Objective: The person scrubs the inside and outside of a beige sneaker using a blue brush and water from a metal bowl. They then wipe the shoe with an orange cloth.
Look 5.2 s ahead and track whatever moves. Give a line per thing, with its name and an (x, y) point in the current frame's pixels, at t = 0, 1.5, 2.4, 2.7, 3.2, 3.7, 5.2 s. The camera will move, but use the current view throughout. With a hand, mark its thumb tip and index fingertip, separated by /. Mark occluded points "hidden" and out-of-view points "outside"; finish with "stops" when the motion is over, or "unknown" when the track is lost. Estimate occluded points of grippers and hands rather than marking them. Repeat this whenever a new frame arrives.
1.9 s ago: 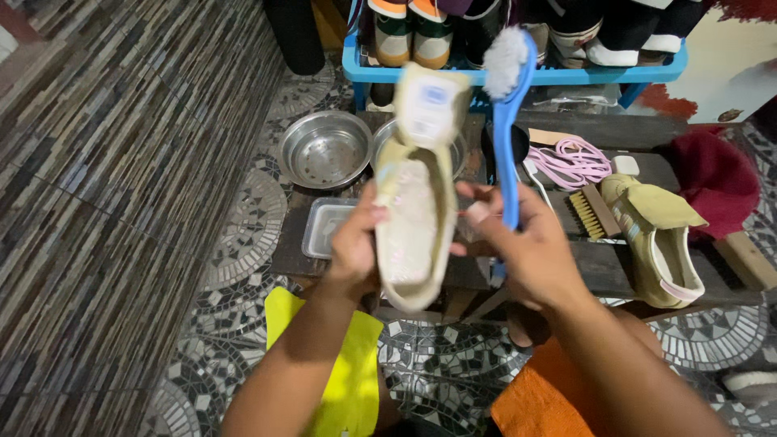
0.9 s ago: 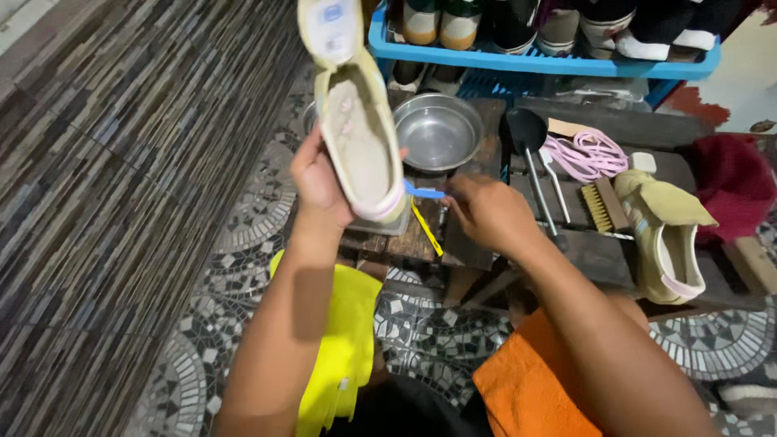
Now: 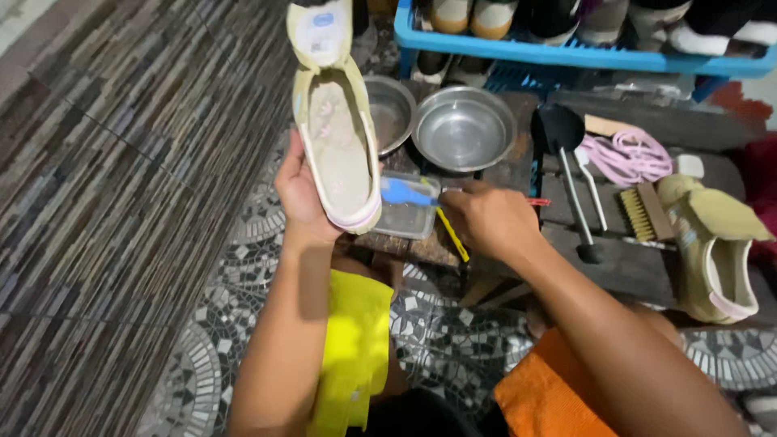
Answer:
beige sneaker with pastel stripes: (335, 127) (310, 141) (314, 149) (313, 151) (310, 148) (314, 147) (348, 150)
blue long-handled brush: (437, 202) (443, 205) (432, 219) (432, 214) (444, 206) (444, 216) (497, 126)
left hand: (298, 129)/(340, 110) (271, 142)/(329, 117) (261, 149)/(320, 120) (253, 153)/(320, 122) (249, 150)/(312, 120) (257, 149)/(321, 123) (274, 163)/(341, 114)
right hand: (452, 215)/(446, 203) (464, 210)/(452, 195) (462, 232)/(451, 223) (460, 227)/(447, 215) (459, 220)/(445, 202) (451, 227)/(439, 207) (516, 145)/(511, 139)

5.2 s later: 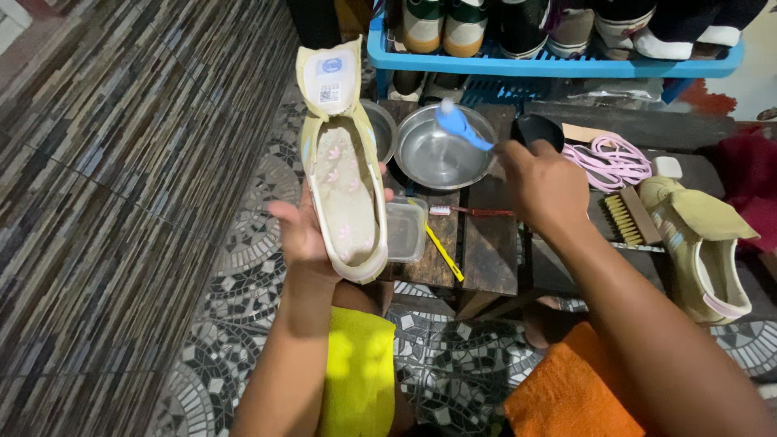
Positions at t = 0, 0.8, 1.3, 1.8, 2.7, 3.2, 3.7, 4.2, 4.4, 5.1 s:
beige sneaker with pastel stripes: (341, 180) (351, 182) (355, 186) (365, 184) (381, 190) (379, 192) (367, 177) (378, 182) (381, 188) (409, 202)
blue long-handled brush: (488, 147) (485, 158) (491, 149) (488, 167) (493, 161) (501, 169) (467, 272) (431, 275) (432, 274) (441, 236)
left hand: (266, 199)/(332, 143) (332, 204)/(365, 154) (338, 203)/(369, 156) (353, 200)/(356, 141) (359, 218)/(347, 146) (361, 205)/(352, 155) (311, 178)/(358, 147) (321, 177)/(390, 150) (326, 178)/(386, 154) (357, 178)/(425, 174)
right hand: (508, 165)/(503, 159) (512, 178)/(503, 164) (507, 176)/(498, 160) (503, 184)/(500, 167) (500, 179)/(496, 162) (516, 183)/(506, 167) (505, 302)/(471, 264) (461, 328)/(426, 276) (470, 334)/(433, 281) (472, 287)/(446, 247)

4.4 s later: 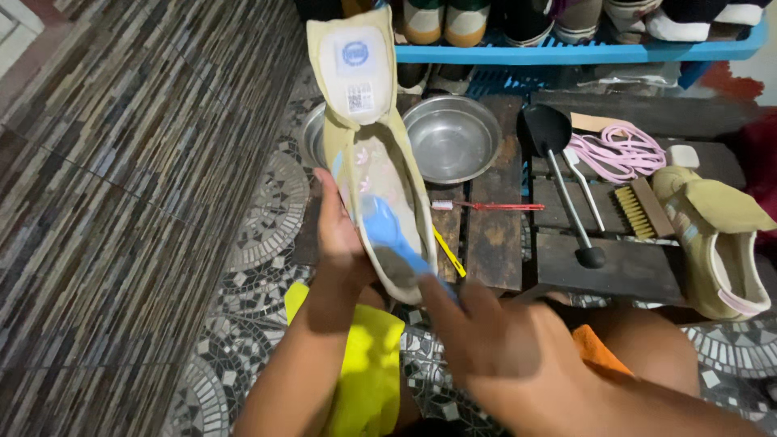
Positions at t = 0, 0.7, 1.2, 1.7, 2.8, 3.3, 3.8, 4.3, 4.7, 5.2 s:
beige sneaker with pastel stripes: (375, 185) (404, 197) (410, 200) (410, 203) (423, 223) stops
blue long-handled brush: (425, 271) (434, 232) (437, 252) (460, 300) (448, 261) (439, 306) (435, 304) (427, 310) (428, 299) (439, 306)
left hand: (318, 175)/(381, 150) (349, 175)/(421, 168) (358, 170)/(427, 168) (364, 169)/(419, 167) (377, 180)/(453, 204) (378, 183)/(452, 201) (378, 180)/(454, 204) (373, 179)/(451, 202) (376, 180)/(455, 204) (377, 182)/(449, 196)
right hand: (464, 332)/(425, 278) (466, 284)/(439, 243) (458, 281)/(437, 281) (479, 351)/(433, 291) (445, 290)/(445, 260) (448, 334)/(447, 306) (435, 346)/(426, 302) (433, 357)/(421, 313) (438, 343)/(427, 306) (453, 314)/(448, 335)

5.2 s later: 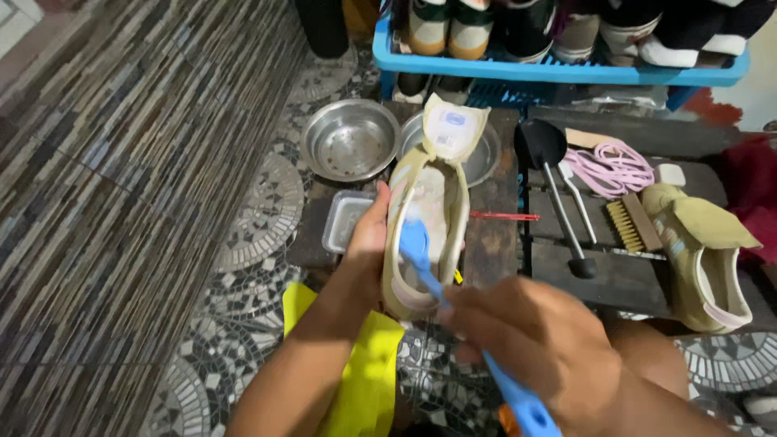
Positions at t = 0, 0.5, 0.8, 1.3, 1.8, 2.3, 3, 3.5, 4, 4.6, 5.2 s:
beige sneaker with pastel stripes: (426, 226) (426, 221) (423, 222) (422, 213) (422, 209) (421, 213) (417, 206) (424, 217) stops
blue long-handled brush: (447, 306) (447, 303) (449, 304) (452, 305) (460, 288) (461, 271) (454, 294) (454, 257) (459, 266) (467, 312) (470, 271)
left hand: (382, 183)/(452, 200) (381, 179)/(452, 197) (375, 180)/(436, 188) (372, 177)/(431, 182) (373, 175)/(432, 178) (367, 177)/(438, 179) (362, 176)/(422, 170) (368, 179)/(436, 181) (364, 180)/(433, 176) (364, 178)/(420, 174) (368, 179)/(435, 178)
right hand: (461, 314)/(454, 335) (450, 335)/(446, 306) (466, 339)/(454, 294) (455, 346)/(452, 315) (465, 316)/(455, 285) (455, 299)/(455, 271) (456, 343)/(459, 319) (458, 291)/(451, 261) (461, 301)/(453, 283) (466, 349)/(469, 331) (459, 304)/(465, 284)

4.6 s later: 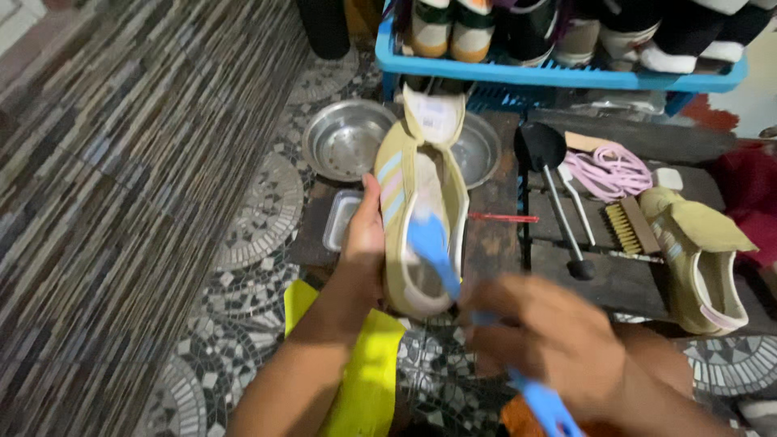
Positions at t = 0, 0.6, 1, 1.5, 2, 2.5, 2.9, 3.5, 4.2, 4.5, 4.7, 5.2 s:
beige sneaker with pastel stripes: (421, 212) (425, 215) (431, 218) (424, 214) (422, 210) (416, 206) (412, 203) (422, 205) (428, 215) (429, 208) (438, 215) (434, 213)
blue long-handled brush: (471, 311) (475, 270) (474, 267) (466, 294) (461, 316) (464, 289) (464, 292) (479, 257) (476, 269) (464, 314) (481, 255) (468, 287)
left hand: (368, 179)/(423, 176) (372, 180)/(438, 181) (376, 180)/(447, 179) (371, 179)/(434, 178) (370, 179)/(429, 183) (360, 180)/(422, 167) (355, 179)/(417, 166) (363, 177)/(426, 167) (373, 177)/(432, 172) (371, 174)/(430, 172) (381, 179)/(452, 183) (382, 177)/(444, 180)
right hand: (471, 347)/(473, 329) (464, 303)/(470, 284) (467, 290)/(467, 273) (458, 327)/(461, 305) (461, 354)/(463, 337) (462, 323)/(463, 287) (474, 360)/(461, 314) (471, 286)/(470, 275) (467, 299)/(472, 284) (458, 350)/(459, 323) (473, 282)/(472, 271) (467, 312)/(459, 299)

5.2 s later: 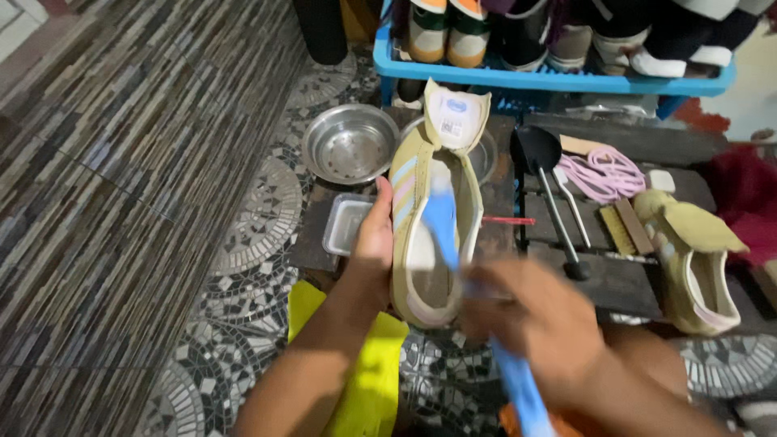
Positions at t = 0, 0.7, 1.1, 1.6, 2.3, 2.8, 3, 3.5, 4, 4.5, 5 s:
beige sneaker with pastel stripes: (435, 218) (441, 227) (441, 233) (434, 225) (431, 216) (424, 207) (418, 203) (439, 211) (430, 217) (445, 243) (453, 248)
blue long-handled brush: (469, 289) (472, 268) (474, 277) (472, 286) (479, 260) (487, 280) (479, 324) (558, 282) (635, 170) (600, 199) (584, 196)
left hand: (385, 183)/(444, 186) (385, 186)/(456, 197) (387, 190)/(460, 203) (385, 187)/(447, 193) (382, 177)/(448, 180) (370, 180)/(428, 166) (364, 178)/(420, 166) (384, 177)/(445, 172) (395, 189)/(435, 185) (419, 203)/(466, 218) (422, 198)/(464, 223)
right hand: (468, 313)/(460, 300) (464, 288)/(467, 268) (462, 301)/(465, 312) (461, 319)/(463, 299) (469, 299)/(475, 277) (481, 316)/(483, 290) (477, 365)/(478, 331) (601, 311)/(566, 302) (766, 122)/(727, 118) (667, 175)/(666, 161) (611, 182)/(633, 141)

